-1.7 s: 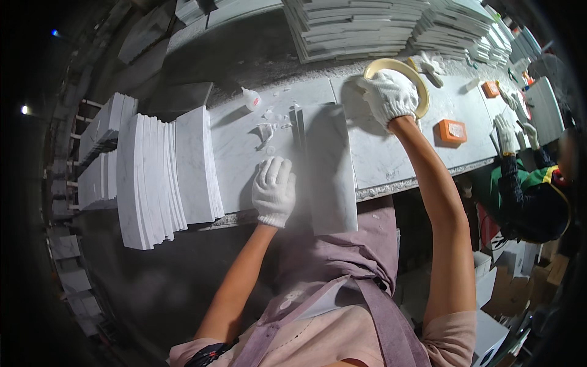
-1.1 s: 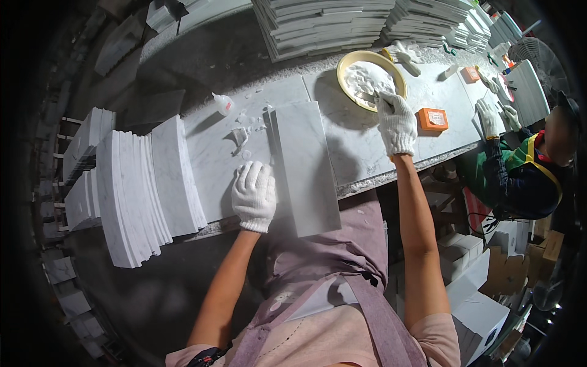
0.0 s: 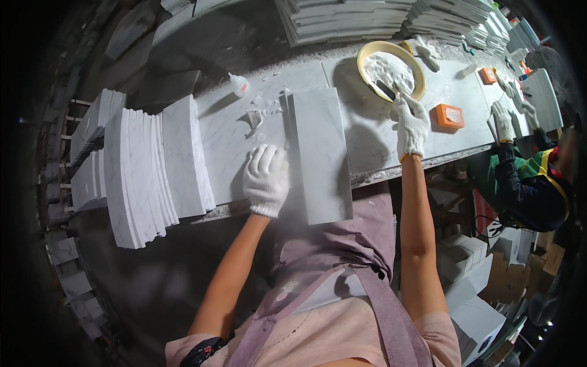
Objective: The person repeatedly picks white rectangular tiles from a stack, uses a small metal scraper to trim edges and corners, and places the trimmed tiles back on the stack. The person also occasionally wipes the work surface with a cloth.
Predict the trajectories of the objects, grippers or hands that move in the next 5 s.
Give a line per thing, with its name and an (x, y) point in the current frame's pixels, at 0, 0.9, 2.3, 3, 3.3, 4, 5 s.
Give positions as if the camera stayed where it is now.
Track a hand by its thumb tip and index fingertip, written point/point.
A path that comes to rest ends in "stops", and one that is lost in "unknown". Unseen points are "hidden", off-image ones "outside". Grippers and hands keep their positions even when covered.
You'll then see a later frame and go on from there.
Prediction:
small metal scraper blade: (386, 90) (323, 130) (367, 191) (327, 136) (318, 133) (314, 137) (307, 125)
small glue bottle with red label: (238, 85) (238, 85) (234, 84) (256, 146) stops
left hand: (283, 163)/(281, 151) (284, 161)/(281, 151) (244, 84)/(230, 90) (269, 148)/(257, 141) stops
right hand: (399, 98)/(401, 94) (339, 139)/(340, 129) (372, 201)/(363, 198) (334, 150)/(328, 131) (330, 147)/(323, 134) (322, 157)/(319, 141) (316, 143)/(311, 126)

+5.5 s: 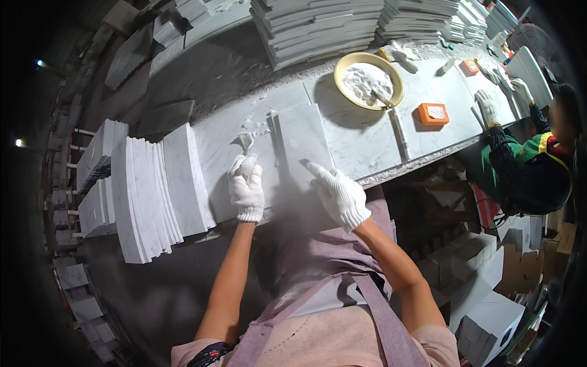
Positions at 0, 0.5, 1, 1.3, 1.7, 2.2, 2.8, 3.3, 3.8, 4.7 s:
small metal scraper blade: (306, 164) (306, 185) (307, 186) (306, 185) (306, 185) (306, 185) (306, 185) (309, 186) (311, 186) hidden
small glue bottle with red label: (247, 161) (268, 152) (273, 150) (273, 150) (276, 150) (277, 151) (277, 150) (244, 142) (223, 120) (223, 119)
left hand: (256, 168)/(243, 159) (261, 164)/(260, 143) (260, 158)/(263, 143) (260, 159)/(264, 143) (261, 156)/(265, 143) (261, 156)/(265, 143) (261, 154)/(265, 142) (249, 151)/(233, 140) (230, 122)/(220, 123) (274, 170)/(255, 154)
right hand: (315, 185)/(308, 165) (313, 207)/(310, 184) (314, 208)/(311, 184) (314, 208)/(310, 184) (314, 208)/(310, 185) (314, 208)/(311, 183) (313, 208)/(311, 185) (315, 207)/(313, 187) (313, 206)/(310, 181) (364, 94)/(361, 92)

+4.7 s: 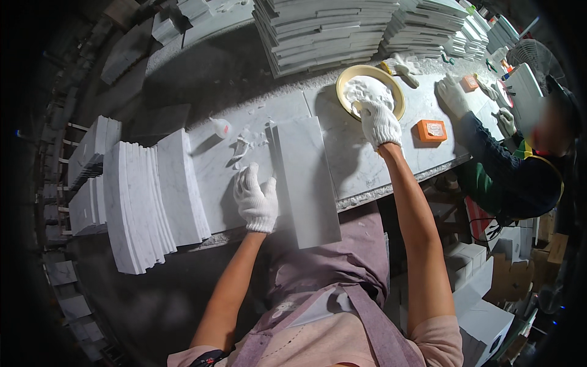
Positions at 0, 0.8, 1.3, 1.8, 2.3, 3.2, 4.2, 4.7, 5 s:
small metal scraper blade: hidden (359, 105) (316, 155) (309, 154) (302, 156) (374, 203) (333, 220) (321, 230) (315, 237)
left hand: (270, 181)/(252, 165) (272, 181)/(257, 165) (273, 180)/(259, 166) (274, 179)/(261, 167) (274, 179)/(262, 168) (303, 170)/(294, 140) (298, 235)/(284, 226) (302, 228)/(285, 221) (301, 224)/(285, 217)
right hand: (365, 108)/(362, 105) (366, 111)/(363, 102) (325, 162)/(322, 151) (319, 164)/(313, 153) (319, 168)/(314, 156) (370, 214)/(366, 211) (343, 229)/(338, 221) (335, 234)/(334, 227) (328, 243)/(326, 236)

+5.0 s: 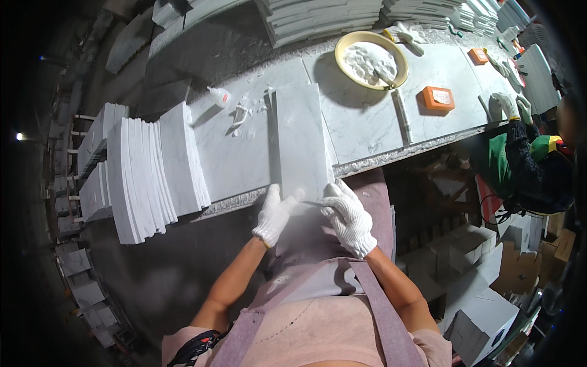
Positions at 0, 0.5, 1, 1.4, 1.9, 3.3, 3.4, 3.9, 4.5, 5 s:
white marble tile: (303, 149) (294, 137) (332, 61) (302, 126) (296, 148) (306, 148) stops
small metal scraper blade: (314, 204) (335, 193) (355, 195) (376, 174) (355, 179) (341, 163) (341, 164) (340, 165) (359, 156) (312, 118)
left hand: (301, 191)/(287, 185) (285, 189)/(284, 176) (321, 103)/(302, 103) (280, 175)/(283, 171) (279, 189)/(277, 182) (289, 179)/(284, 184) (289, 180)/(284, 179) (292, 188)/(288, 172) (310, 180)/(307, 165) (295, 169)/(296, 158)
right hand: (328, 211)/(326, 202) (346, 203)/(343, 189) (358, 201)/(357, 190) (379, 188)/(378, 179) (354, 186)/(351, 179) (343, 183)/(338, 177) (343, 183)/(338, 177) (342, 183)/(338, 177) (356, 176)/(357, 164) (329, 138)/(322, 119)

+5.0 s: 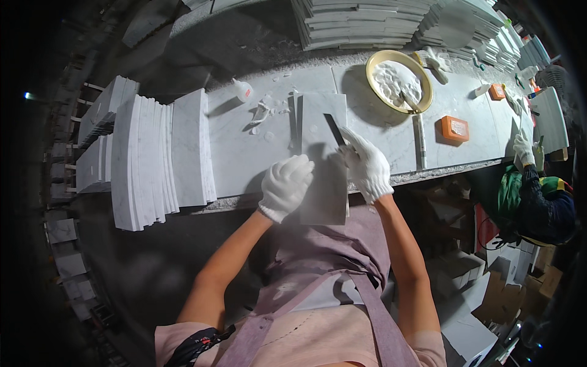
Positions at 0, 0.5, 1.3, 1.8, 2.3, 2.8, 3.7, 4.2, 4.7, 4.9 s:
small metal scraper blade: (334, 129) (316, 118) (310, 116) (308, 121) (312, 119) (300, 128) (357, 156) (383, 206) (378, 201) (378, 197)
left hand: (309, 176)/(312, 166) (306, 177)/(310, 165) (309, 179)/(310, 168) (305, 179)/(307, 171) (305, 179)/(307, 170) (297, 176)/(301, 166) (303, 178)/(306, 169) (296, 145)/(286, 122) (327, 146)/(323, 124) (323, 144)/(322, 126)
right hand: (348, 152)/(344, 131) (333, 134)/(327, 121) (330, 131)/(319, 116) (331, 139)/(317, 123) (326, 132)/(321, 123) (320, 138)/(309, 128) (371, 182)/(366, 166) (371, 224)/(370, 221) (370, 219)/(368, 216) (383, 210)/(375, 206)

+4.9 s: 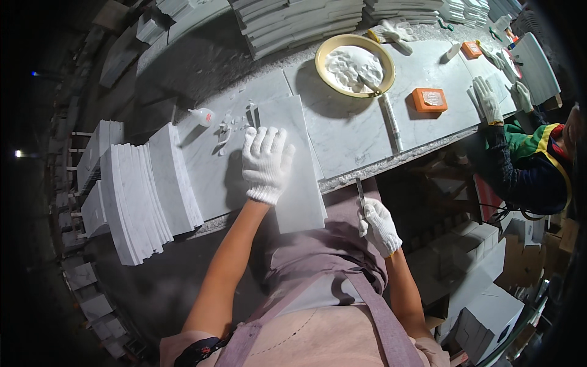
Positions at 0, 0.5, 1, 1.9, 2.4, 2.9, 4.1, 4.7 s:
small metal scraper blade: (360, 190) (357, 93) (344, 80) (322, 112) (291, 142) (290, 139) (294, 145) (282, 146)
left hand: (289, 150)/(283, 132) (275, 180)/(268, 166) (273, 182)/(270, 168) (275, 181)/(272, 168) stops
right hand: (366, 203)/(360, 200) (371, 109)/(371, 100) (353, 87)/(355, 86) (339, 121)/(337, 116) (306, 153)/(306, 142) (304, 153)/(305, 138) (304, 166)/(296, 140) (293, 159)/(287, 144)

